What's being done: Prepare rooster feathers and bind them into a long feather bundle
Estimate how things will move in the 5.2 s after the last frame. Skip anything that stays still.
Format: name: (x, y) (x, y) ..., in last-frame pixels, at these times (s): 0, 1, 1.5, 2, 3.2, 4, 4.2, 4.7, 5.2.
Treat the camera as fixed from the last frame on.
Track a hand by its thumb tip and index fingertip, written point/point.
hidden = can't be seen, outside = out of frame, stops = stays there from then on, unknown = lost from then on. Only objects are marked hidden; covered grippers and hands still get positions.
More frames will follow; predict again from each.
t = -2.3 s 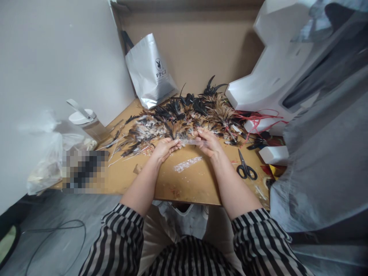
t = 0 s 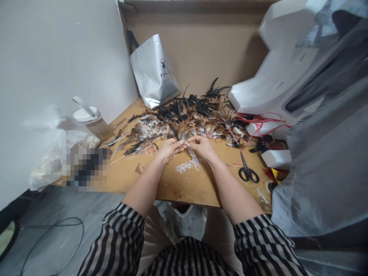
small bunch of brown rooster feathers: (181, 134) (181, 134) (177, 138) (182, 143) (179, 136) (181, 136) (182, 137) (182, 139) (181, 143)
translucent plastic binding strip: (194, 156) (195, 153) (198, 144) (191, 176) (189, 169) (189, 170) stops
left hand: (185, 142)/(185, 143) (184, 142)/(183, 143) (184, 147)/(182, 148) (184, 155)/(182, 157) (184, 143)/(185, 144) (186, 145)/(185, 148) (188, 147)/(186, 150) (188, 151)/(184, 155) (190, 155)/(186, 159)
right hand: (185, 144)/(187, 142) (192, 139)/(194, 141) (228, 123)/(228, 127) (240, 122)/(242, 125) (189, 143)/(185, 140) (189, 142)/(188, 146) (188, 143)/(188, 147) (189, 144)/(188, 147) (186, 147)/(185, 150)

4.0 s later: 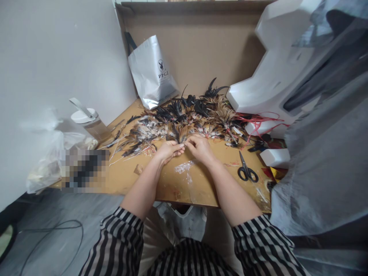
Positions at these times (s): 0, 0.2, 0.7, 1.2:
left hand: (185, 145)/(183, 148) (186, 147)/(184, 151) (187, 151)/(183, 155) (188, 155)/(185, 159)

